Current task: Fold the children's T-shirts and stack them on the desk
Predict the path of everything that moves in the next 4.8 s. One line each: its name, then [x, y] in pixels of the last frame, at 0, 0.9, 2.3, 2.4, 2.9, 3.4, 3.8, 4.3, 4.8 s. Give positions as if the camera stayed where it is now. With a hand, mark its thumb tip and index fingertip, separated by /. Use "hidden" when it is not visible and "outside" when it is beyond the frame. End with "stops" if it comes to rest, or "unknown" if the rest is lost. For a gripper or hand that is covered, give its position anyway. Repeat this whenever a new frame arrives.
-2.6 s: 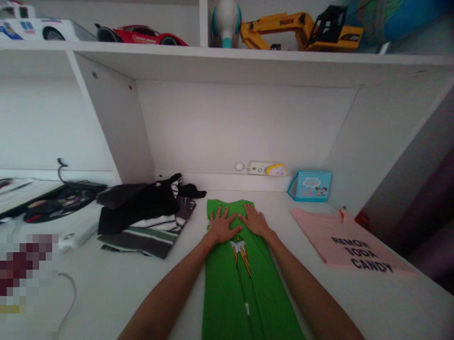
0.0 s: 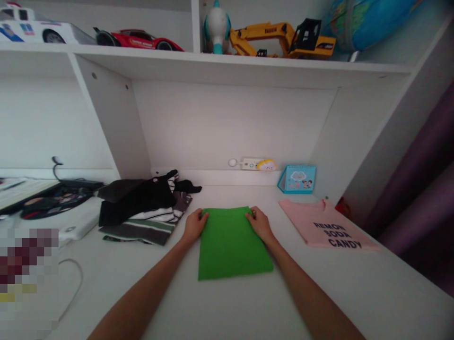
green T-shirt: [231, 242] [235, 240] [238, 236] [240, 237] [298, 217] [320, 220] [326, 221] stops
black T-shirt with colorful print: [140, 200] [140, 200] [140, 200] [140, 200] [140, 200] [140, 200] [140, 200] [142, 196] [218, 227]
left hand: [207, 213]/[206, 215] [205, 215]/[208, 209] [222, 223]/[220, 225] [224, 230]/[223, 232] [284, 220]/[278, 202] [307, 227]/[294, 213] [217, 205]/[218, 200] [152, 199]/[151, 197] [256, 223]/[258, 219]

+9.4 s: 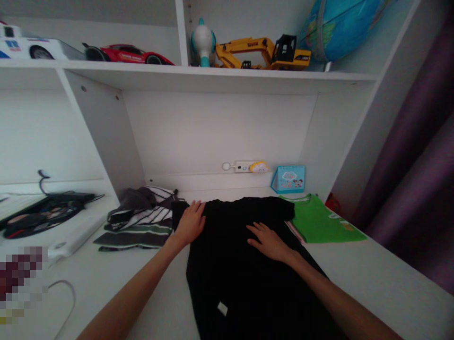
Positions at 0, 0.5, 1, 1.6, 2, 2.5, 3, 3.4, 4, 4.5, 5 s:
black T-shirt with colorful print: [243, 263] [243, 263] [243, 263] [243, 263] [243, 250] [242, 246] [240, 258] stops
gray shirt with white and green stripes: [140, 222] [140, 222] [140, 222] [140, 222] [140, 222] [140, 222] [140, 222] [143, 220] [138, 225] [84, 272] [89, 263]
left hand: [203, 216]/[204, 203] [220, 211]/[217, 203] [230, 231]/[229, 214] [176, 309]/[193, 277] [194, 219]/[193, 209] [197, 218]/[192, 210] [187, 218]/[187, 210] [152, 226]/[154, 217] [137, 236]/[149, 226] [64, 326]/[93, 276] [203, 242]/[203, 226]
right hand: [249, 239]/[248, 227] [248, 211]/[249, 203] [242, 222]/[243, 209] [260, 219]/[260, 209] [280, 197]/[284, 202] [280, 190]/[283, 188] [261, 203]/[257, 197] [252, 244]/[246, 237] [252, 245]/[246, 238] [253, 246]/[246, 238] [264, 291]/[253, 258]

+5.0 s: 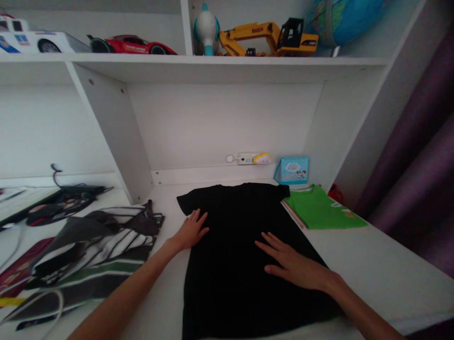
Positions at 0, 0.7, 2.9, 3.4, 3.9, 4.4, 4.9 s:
black T-shirt with colorful print: [245, 247] [245, 247] [247, 238] [249, 234] [245, 233] [249, 244] [248, 242]
left hand: [209, 229]/[209, 214] [187, 207]/[185, 199] [226, 178]/[220, 173] [226, 194]/[223, 188] [227, 201]/[223, 193] [229, 234]/[226, 218] [229, 235]/[226, 219]
right hand: [267, 269]/[257, 242] [277, 280]/[274, 249] unknown

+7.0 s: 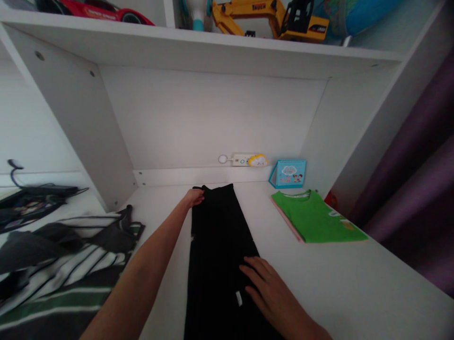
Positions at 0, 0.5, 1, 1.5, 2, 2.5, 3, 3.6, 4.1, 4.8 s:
black T-shirt with colorful print: [221, 255] [219, 254] [222, 253] [223, 249] [226, 249] [224, 258] [224, 258] [224, 258] [225, 284] [222, 251]
left hand: [204, 190]/[204, 192] [200, 188]/[201, 183] unknown
right hand: [249, 287]/[240, 268] [249, 289]/[239, 268] [230, 208]/[227, 202] [230, 188]/[231, 186] [229, 188]/[231, 184] [217, 206]/[220, 196] outside outside/[275, 337] [303, 325]/[288, 306] [238, 216]/[237, 218]

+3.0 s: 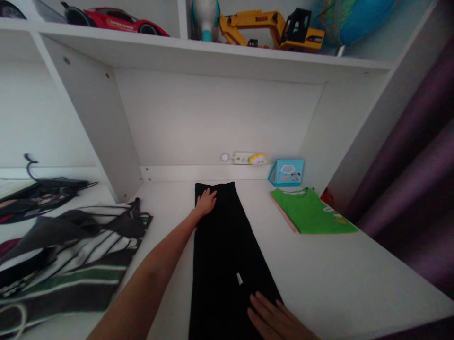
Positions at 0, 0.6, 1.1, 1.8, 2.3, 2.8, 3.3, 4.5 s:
black T-shirt with colorful print: [226, 250] [226, 250] [226, 272] [222, 245] [222, 241] [225, 237] [225, 251] [217, 229]
left hand: [216, 199]/[216, 192] outside/[227, 298] [186, 304]/[198, 293] [200, 208]/[198, 212] [200, 207]/[199, 204] [187, 233]/[193, 228] [240, 269]/[240, 241] [192, 226]/[190, 219]
right hand: outside/[245, 317] outside/[270, 307] [293, 292]/[281, 280] [239, 209]/[238, 212] [239, 206]/[242, 205] [265, 264]/[258, 265] [226, 213]/[222, 201] [236, 224]/[240, 220]

